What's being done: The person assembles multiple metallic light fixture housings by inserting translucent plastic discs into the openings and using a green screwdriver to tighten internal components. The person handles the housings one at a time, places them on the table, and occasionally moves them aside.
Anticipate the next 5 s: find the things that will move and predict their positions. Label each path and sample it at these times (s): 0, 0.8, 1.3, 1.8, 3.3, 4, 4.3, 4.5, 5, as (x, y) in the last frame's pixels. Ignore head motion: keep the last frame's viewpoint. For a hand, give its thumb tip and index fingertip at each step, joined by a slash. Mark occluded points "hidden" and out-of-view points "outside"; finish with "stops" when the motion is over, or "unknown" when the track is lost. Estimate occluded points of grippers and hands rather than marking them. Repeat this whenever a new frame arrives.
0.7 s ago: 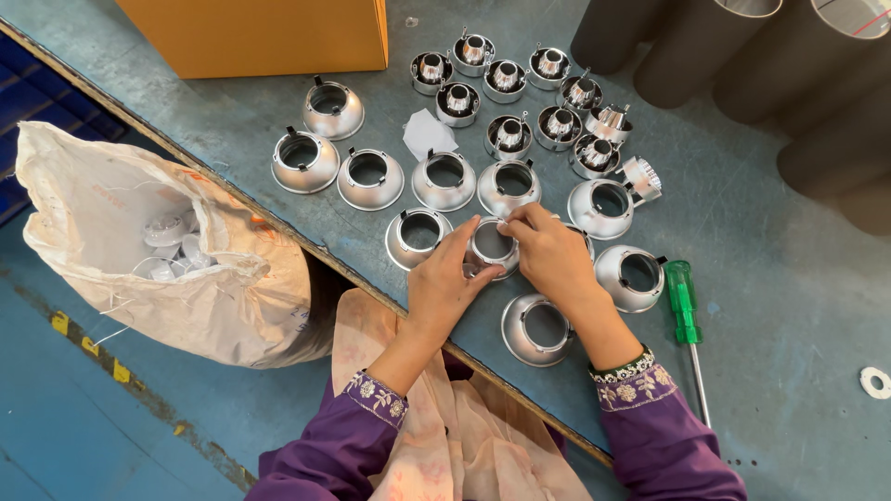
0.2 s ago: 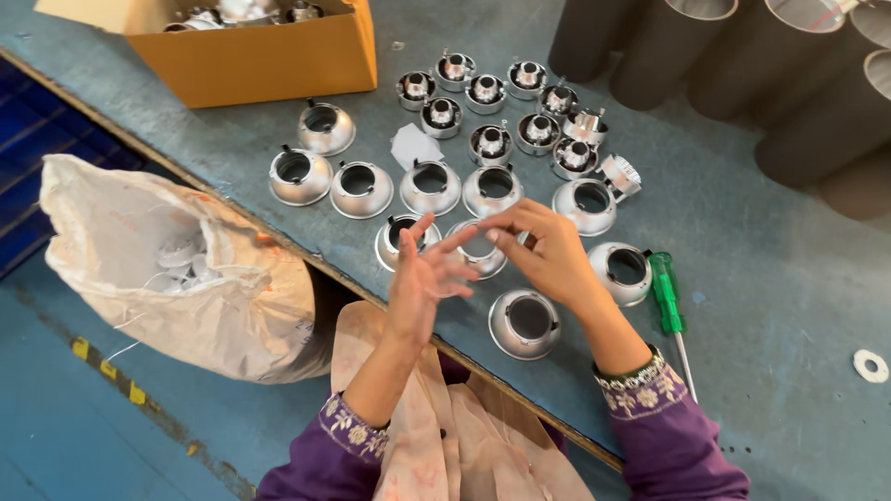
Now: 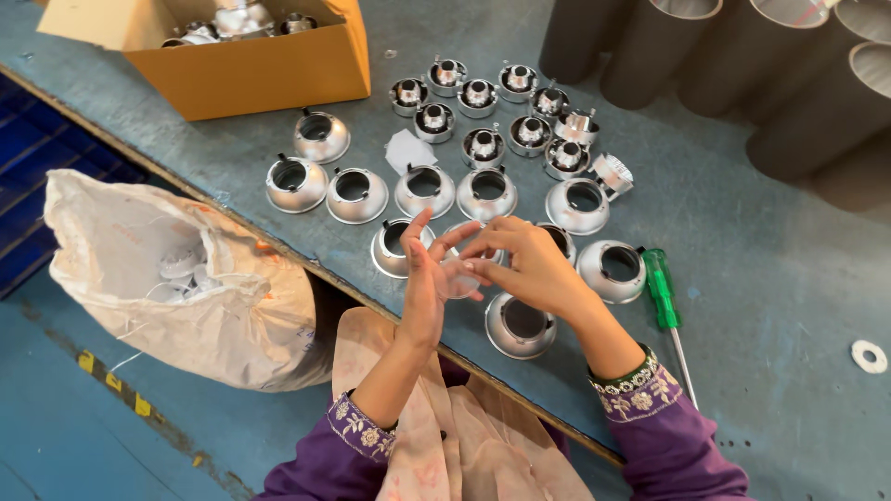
translucent plastic disc: (461, 276) (549, 238) stops
translucent plastic disc: hidden hidden hidden hidden (419, 102) (539, 260) (541, 252) (567, 230) (638, 256)
translucent plastic disc: hidden hidden hidden hidden hidden (530, 276) (528, 277) (522, 270) (465, 300)
left hand: (407, 246)/(429, 210) (518, 296)/(524, 266) (521, 295)/(523, 267) (519, 293)/(523, 266) (421, 132)/(424, 92) (512, 255)/(544, 248) (510, 259)/(548, 243) (495, 244)/(537, 240) (456, 273)/(479, 273)
right hand: (473, 267)/(468, 254) (570, 226)/(568, 224) (562, 229)/(558, 222) (582, 239)/(566, 236) (678, 201)/(691, 155) (550, 262)/(550, 241) (565, 242)/(569, 237) (596, 216)/(592, 213) (651, 276)/(654, 270)

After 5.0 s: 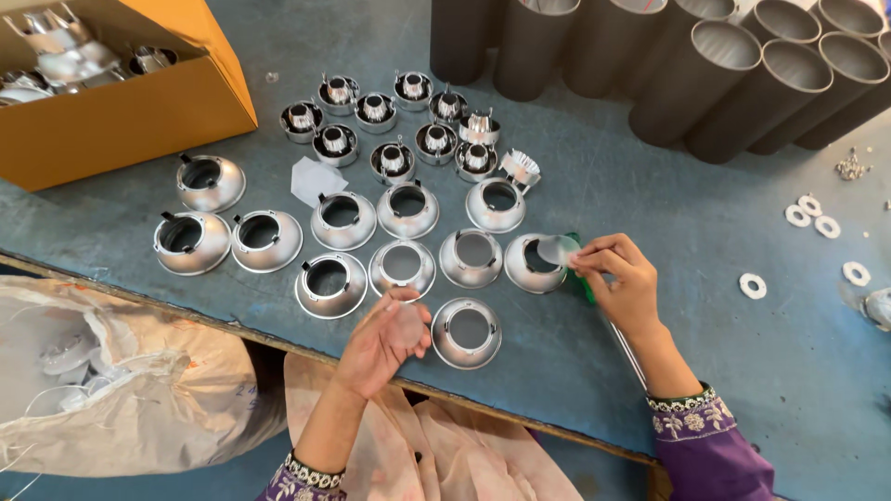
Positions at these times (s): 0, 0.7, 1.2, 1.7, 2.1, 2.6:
translucent plastic disc: (558, 250) (567, 253) (548, 260) stops
left hand: (390, 301)/(413, 296) (381, 294)/(400, 288) (380, 298)/(399, 291) stops
right hand: (574, 265)/(574, 259) (589, 258)/(593, 249) (570, 266)/(567, 256) (560, 272)/(557, 258) (578, 278)/(569, 265) (567, 262)/(547, 249)

